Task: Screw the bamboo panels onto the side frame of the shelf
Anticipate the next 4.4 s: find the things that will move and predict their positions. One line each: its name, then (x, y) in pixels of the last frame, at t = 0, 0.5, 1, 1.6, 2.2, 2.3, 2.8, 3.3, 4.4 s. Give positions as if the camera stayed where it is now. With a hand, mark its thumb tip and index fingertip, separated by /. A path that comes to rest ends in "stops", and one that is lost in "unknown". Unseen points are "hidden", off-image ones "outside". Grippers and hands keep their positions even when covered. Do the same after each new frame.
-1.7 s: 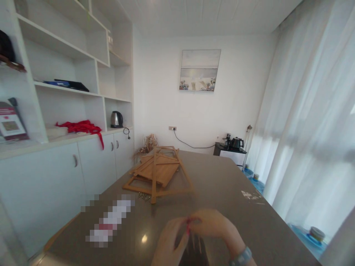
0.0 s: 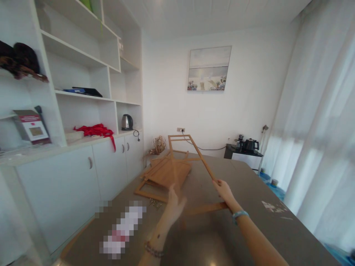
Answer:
bamboo ladder-shaped side frame: (187, 160) (235, 165) (313, 224) (286, 202) (282, 231) (285, 236) (308, 261) (295, 260) (278, 255)
left hand: (183, 196)/(176, 183) (197, 174)/(186, 166) (199, 184)/(198, 189) (190, 202)/(192, 203) (151, 197)/(143, 187) (148, 190)/(153, 181) (171, 181)/(172, 190) (163, 183)/(163, 192) (154, 182)/(156, 194)
right hand: (213, 180)/(213, 183) (310, 199)/(310, 194) outside (300, 171)/(289, 166) (284, 189)/(270, 182) (289, 195)/(273, 187) (306, 212)/(295, 205) (298, 215)/(282, 205) (279, 212)/(270, 211)

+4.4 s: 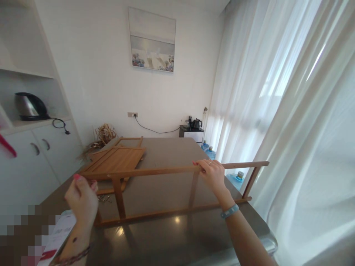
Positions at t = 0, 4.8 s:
bamboo ladder-shaped side frame: (194, 190) (187, 196)
left hand: (81, 177)/(89, 188) (83, 168)/(94, 173)
right hand: (201, 164)/(197, 166) (134, 174)/(133, 175)

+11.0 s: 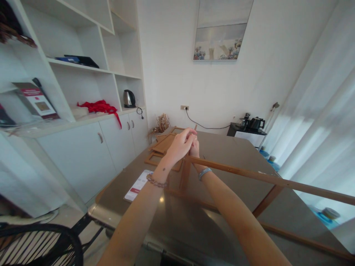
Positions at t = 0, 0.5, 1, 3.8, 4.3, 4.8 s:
bamboo ladder-shaped side frame: (267, 201) (267, 201) (266, 199) (269, 224) (268, 227) (267, 228)
slatted bamboo shelf panel: (188, 163) (187, 165) hidden hidden (189, 151) (187, 150)
left hand: (192, 137)/(198, 135) (196, 145)/(201, 146) (204, 164)/(194, 160) (212, 183)/(199, 171) (209, 182)/(200, 172) (202, 178)/(195, 168)

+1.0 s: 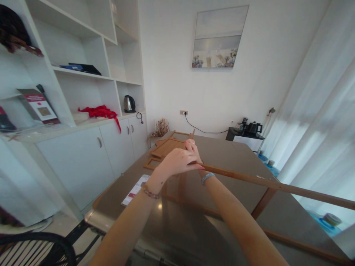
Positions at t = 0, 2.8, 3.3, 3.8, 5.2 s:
bamboo ladder-shaped side frame: (263, 203) (267, 230) (266, 233) (265, 234) (279, 218)
left hand: (202, 168)/(192, 164) (209, 187)/(197, 176) (207, 186)/(198, 176) (199, 182)/(192, 173) (205, 186)/(187, 175)

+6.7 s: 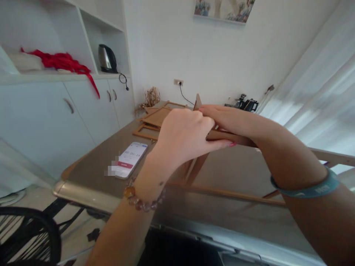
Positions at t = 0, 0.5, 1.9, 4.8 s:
bamboo ladder-shaped side frame: (273, 194) (256, 191) (271, 196) (351, 209)
slatted bamboo shelf panel: (190, 164) (187, 167) (188, 164) (198, 151)
left hand: (233, 143)/(201, 135) (235, 140)/(207, 124) (231, 136)/(203, 133) (237, 144)/(201, 137)
right hand: (203, 123)/(203, 128) (204, 131)/(221, 130) (204, 120)/(205, 127) (173, 141)/(172, 139)

